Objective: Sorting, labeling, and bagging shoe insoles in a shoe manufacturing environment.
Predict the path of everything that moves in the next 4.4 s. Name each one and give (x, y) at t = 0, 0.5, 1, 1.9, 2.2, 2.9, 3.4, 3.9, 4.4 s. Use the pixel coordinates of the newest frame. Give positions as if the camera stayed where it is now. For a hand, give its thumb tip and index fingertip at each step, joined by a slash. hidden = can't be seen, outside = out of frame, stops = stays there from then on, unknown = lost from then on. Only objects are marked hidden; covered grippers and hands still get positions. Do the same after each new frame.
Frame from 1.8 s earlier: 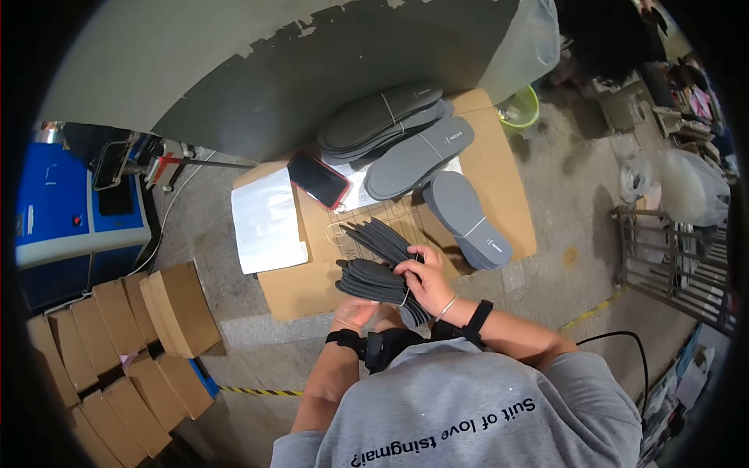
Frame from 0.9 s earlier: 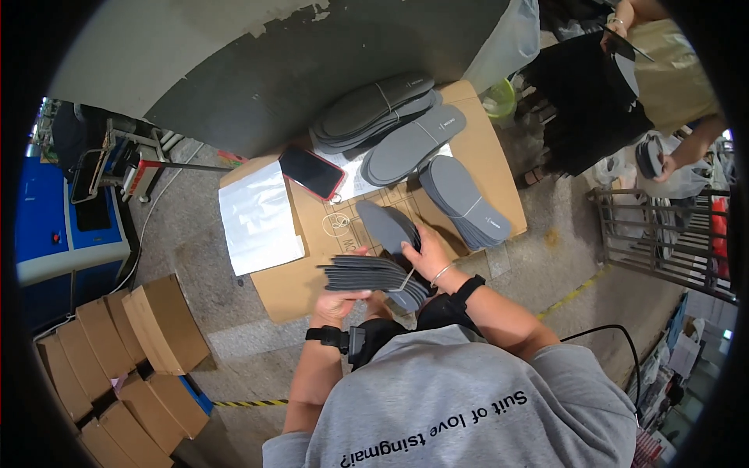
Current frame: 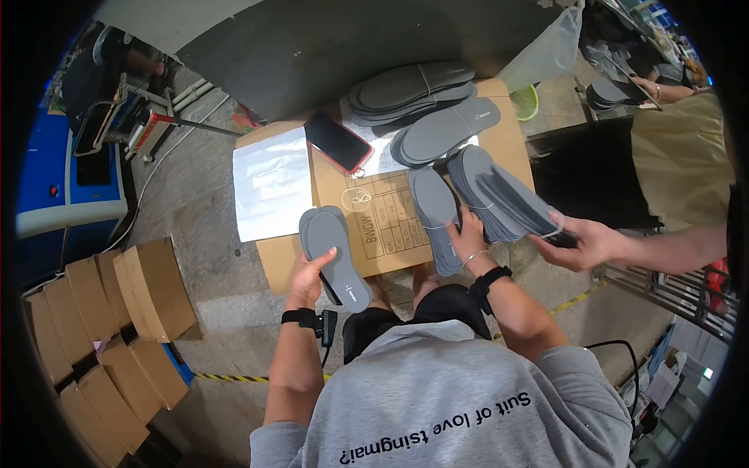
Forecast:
banded bundle of gray insoles: (437, 219) (448, 201) (441, 210) stops
bundle of gray insoles: (527, 211) (527, 211) (403, 225) (386, 227) (388, 223) (383, 227) (367, 220) (406, 223) (414, 222)
left hand: (334, 249)/(324, 237) (336, 242)/(320, 233) (393, 235)/(412, 232) (383, 241)/(368, 228) (399, 255)/(371, 235) (391, 263)/(389, 236) (390, 252)/(392, 230) (425, 281)/(424, 255) (427, 283)/(419, 248)
right hand: (448, 225)/(461, 210) (457, 242)/(441, 236) (441, 252)/(422, 246) (423, 260)/(424, 244) (420, 268)/(419, 255) (395, 256)/(392, 240) (389, 269)/(399, 227) (403, 223)/(417, 170) (415, 207)/(406, 183)

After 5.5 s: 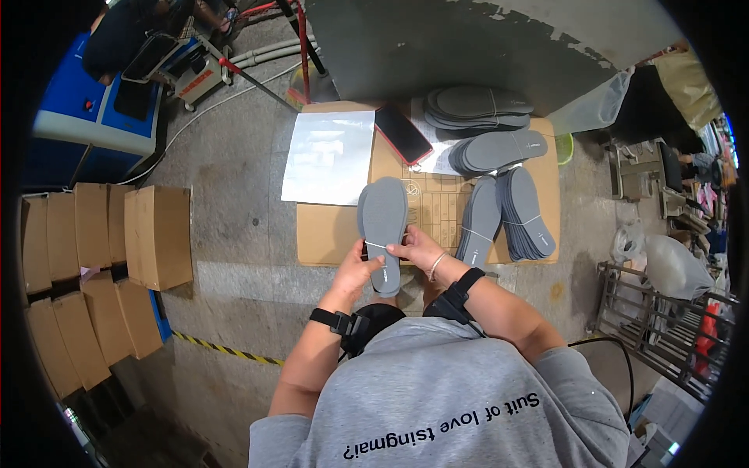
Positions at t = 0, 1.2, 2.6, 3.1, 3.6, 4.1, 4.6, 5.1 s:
bundle of gray insoles: (383, 232) (339, 192) (373, 245) stops
white paper sheet: (330, 158) (330, 158) (330, 151) (294, 149) (283, 183) (314, 164) (309, 180) (263, 199)
left hand: (384, 259)/(380, 238) (332, 198)/(334, 194) (285, 174)/(284, 174) (227, 147)/(231, 147) (217, 179)/(218, 173) (292, 237)/(279, 176) (303, 256)/(299, 198) (299, 260)/(288, 193)
right hand: (387, 249)/(392, 234) (422, 292)/(423, 287) (438, 245)/(444, 234) (347, 194)/(361, 164) (330, 196)/(331, 171) (316, 229)/(307, 215) (316, 248)/(311, 231) (313, 239)/(299, 230)

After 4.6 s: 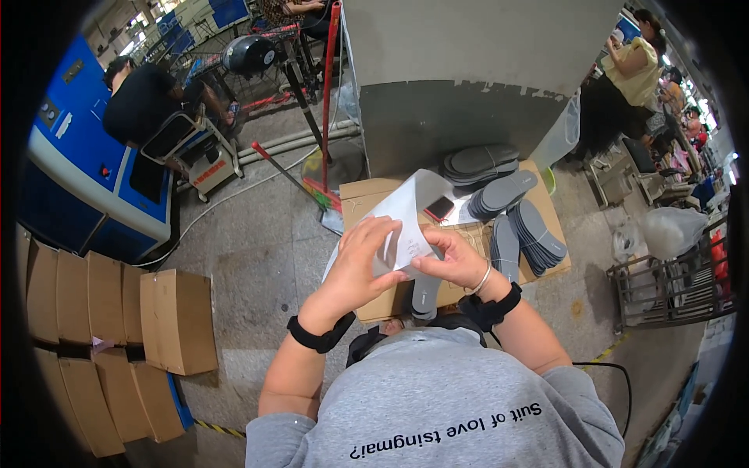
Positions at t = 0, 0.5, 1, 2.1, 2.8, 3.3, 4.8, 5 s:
white paper sheet: (396, 220) (359, 238) (355, 234) (343, 213) (317, 265) (311, 268) (356, 314) (360, 316)
left hand: (400, 278)/(399, 227) (402, 277)/(392, 223) (400, 280)/(388, 226) (304, 267)/(294, 237) (384, 258)/(386, 238) (387, 267)/(392, 254) (397, 333)/(403, 335) (399, 338)/(404, 339)
right hand: (415, 265)/(406, 255) (411, 258)/(398, 255) (403, 257)/(389, 240) (410, 241)/(404, 206) (405, 252)/(399, 234) (409, 261)/(408, 251) (423, 297)/(425, 295) (419, 299)/(422, 299)

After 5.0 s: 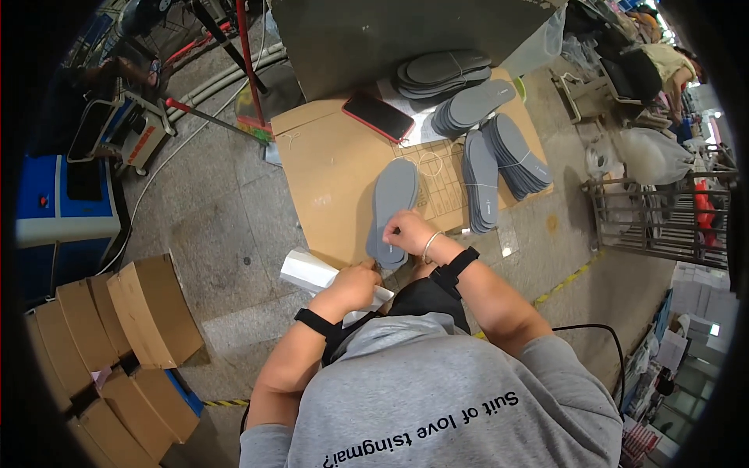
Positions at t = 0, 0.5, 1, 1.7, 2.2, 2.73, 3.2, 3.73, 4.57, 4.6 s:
white paper sheet: (321, 275) (323, 278) (324, 278) (346, 267) (330, 274) (317, 285) (316, 263) (312, 265) (301, 297) (303, 297)
left hand: (371, 289)/(376, 289) (377, 288)/(380, 282) (379, 284)/(382, 279) (356, 249)/(351, 245) (333, 257)/(328, 254) (313, 271)/(309, 266) (273, 281)/(261, 268) (277, 305)/(264, 281) (254, 330)/(245, 320) (261, 329)/(252, 317)
right hand: (386, 240)/(389, 240) (389, 243)/(389, 242) (384, 240)/(392, 216) (378, 256)/(382, 234) (358, 277)/(367, 270) (337, 290)/(340, 280) (353, 264)/(350, 248) (363, 263)/(361, 241) (336, 297)/(340, 290) (337, 297)/(341, 290)

